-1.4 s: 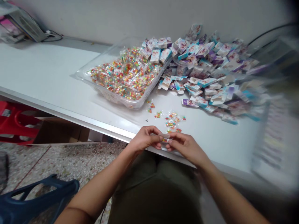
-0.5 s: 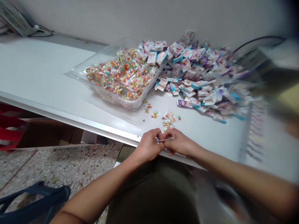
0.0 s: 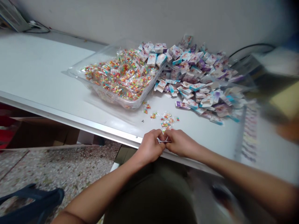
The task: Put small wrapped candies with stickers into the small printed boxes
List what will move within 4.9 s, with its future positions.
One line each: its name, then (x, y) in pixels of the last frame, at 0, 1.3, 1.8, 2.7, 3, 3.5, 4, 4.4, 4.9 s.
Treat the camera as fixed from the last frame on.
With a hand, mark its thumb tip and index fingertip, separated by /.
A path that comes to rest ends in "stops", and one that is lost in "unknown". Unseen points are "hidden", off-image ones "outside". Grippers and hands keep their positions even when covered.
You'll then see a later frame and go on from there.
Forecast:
small printed box: (164, 141) (159, 136) (164, 135) hidden hidden hidden hidden hidden hidden
small printed box with purple sides: hidden hidden hidden hidden (166, 124) (145, 126) stops
colorful sticker sheet: hidden hidden hidden hidden hidden hidden (250, 135) (199, 148) (170, 153)
left hand: (162, 145)/(164, 143) (162, 138)/(161, 130) (160, 142)/(163, 136) (153, 133)/(152, 126) (170, 136)/(163, 120) (151, 127)/(141, 118) (151, 126)/(143, 119) (201, 145)/(197, 150) (176, 148)/(179, 145)
right hand: (169, 144)/(166, 144) (165, 136)/(160, 137) (168, 142)/(163, 131) (179, 108)/(173, 100) (171, 126)/(167, 113) (250, 127)/(251, 122) (260, 123)/(257, 122) (214, 138)/(207, 138) (176, 145)/(174, 142)

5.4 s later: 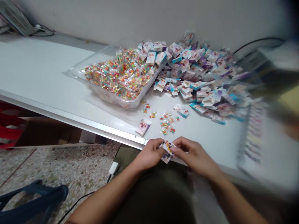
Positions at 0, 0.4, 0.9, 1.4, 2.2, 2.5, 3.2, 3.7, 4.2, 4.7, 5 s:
small printed box with purple sides: (143, 127) (143, 127) (143, 127) (143, 127) (155, 135) (154, 135) (143, 129) (152, 129) (159, 132) (157, 134) (155, 134)
colorful sticker sheet: (167, 151) (170, 141) (165, 143) (162, 142) (164, 132) (162, 131) hidden hidden hidden hidden hidden
small clear packet of colorful candies: hidden hidden hidden (144, 102) (144, 102) (144, 102) (146, 105) (157, 124) (160, 128) (157, 129) (155, 130)
left hand: (169, 149)/(170, 151) (165, 140)/(162, 145) (167, 142)/(165, 144) (160, 139)/(158, 140) (156, 139)/(158, 128) (156, 142)/(163, 133) (144, 135)/(144, 125) (154, 134)/(154, 124) (159, 136)/(157, 124) (158, 136)/(155, 127) (157, 137)/(154, 127)
right hand: (172, 146)/(173, 149) (177, 143)/(176, 143) (167, 142)/(171, 139) (168, 140)/(167, 141) (169, 131)/(168, 133) (164, 133)/(168, 134) (147, 104)/(145, 103) (162, 125)/(161, 124) (167, 129)/(165, 131) (163, 129)/(161, 130) (162, 130)/(159, 130)

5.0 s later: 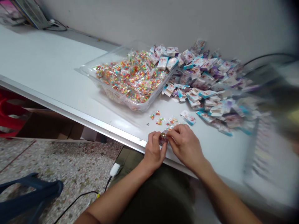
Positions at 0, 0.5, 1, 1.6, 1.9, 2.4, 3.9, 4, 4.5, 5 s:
left hand: (164, 142)/(162, 132) (164, 142)/(162, 133) (164, 142)/(162, 133) (160, 139)/(160, 138) (160, 140)/(158, 138) (159, 137)/(160, 134) (160, 138)/(163, 132) (159, 138)/(163, 133) (158, 141)/(161, 132) (159, 141)/(162, 134)
right hand: (170, 135)/(167, 136) (170, 134)/(166, 133) (171, 135)/(168, 136) (167, 137)/(164, 131) (164, 141)/(163, 135) (164, 139)/(162, 134) (166, 142)/(160, 136) (166, 143)/(159, 136) (165, 144)/(162, 135) (166, 145)/(162, 136)

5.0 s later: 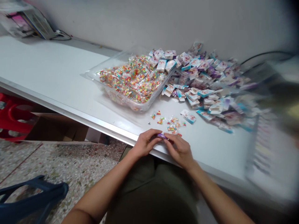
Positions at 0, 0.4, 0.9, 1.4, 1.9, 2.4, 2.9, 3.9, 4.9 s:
small printed box with blue sides: (188, 117) (188, 117) (181, 125) (157, 129) (158, 130) stops
colorful sticker sheet: hidden hidden hidden (263, 141) (266, 134) (197, 156) (181, 162) (178, 157) (176, 147)
left hand: (161, 139)/(163, 132) (160, 140)/(160, 126) (169, 134)/(164, 126) (163, 131)/(155, 124) (190, 138)/(186, 127) (198, 155)/(196, 156) (190, 149)/(183, 154) (181, 157)/(181, 155) (180, 148)/(178, 147)
right hand: (167, 142)/(164, 133) (169, 136)/(165, 131) (181, 128)/(181, 123) (266, 135)/(265, 132) (284, 145)/(272, 141) (207, 148)/(199, 148) (196, 146)/(192, 149) (184, 153)/(181, 155) (179, 148)/(178, 141)

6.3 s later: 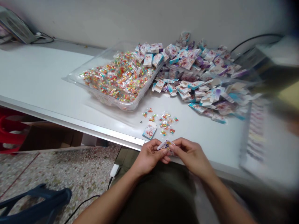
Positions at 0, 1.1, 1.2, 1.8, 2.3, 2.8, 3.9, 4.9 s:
small printed box with blue sides: (149, 130) (154, 131) (156, 133) (155, 137) (148, 130) (154, 131) (153, 135) (149, 136)
colorful sticker sheet: (166, 147) (167, 126) (165, 126) (160, 134) hidden hidden hidden hidden
small clear packet of colorful candies: (150, 110) (150, 110) (150, 110) (150, 110) (150, 111) (158, 128) (152, 130) hidden
left hand: (171, 150)/(166, 150) (153, 138)/(156, 129) (154, 139)/(157, 128) (158, 142)/(161, 132) (148, 137)/(149, 127) (154, 137)/(156, 126) (154, 138)/(153, 128) (151, 139)/(151, 135)
right hand: (170, 147)/(169, 149) (174, 125)/(173, 127) (172, 126)/(171, 126) (162, 134)/(167, 137) (151, 109)/(151, 110) (161, 126)/(161, 128) (158, 130)/(156, 130) (156, 133)/(154, 128)

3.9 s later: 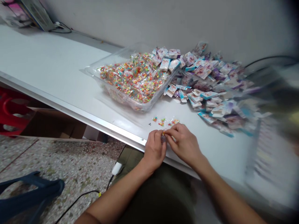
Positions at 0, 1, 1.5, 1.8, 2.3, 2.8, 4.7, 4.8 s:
small printed box with white flap: hidden (173, 90) (173, 90) (173, 90) (173, 90) (173, 90) (159, 130) (163, 128)
left hand: (164, 141)/(164, 131) (161, 142)/(162, 137) (163, 139)/(161, 138) (161, 139)/(161, 136) (161, 135)/(162, 134) (162, 137)/(160, 134) (162, 128)/(158, 121) (171, 129)/(168, 122)
right hand: (169, 134)/(166, 134) (166, 137)/(164, 131) (168, 142)/(164, 138) (167, 141)/(162, 136) (168, 140)/(161, 136) (166, 147)/(160, 136) unknown

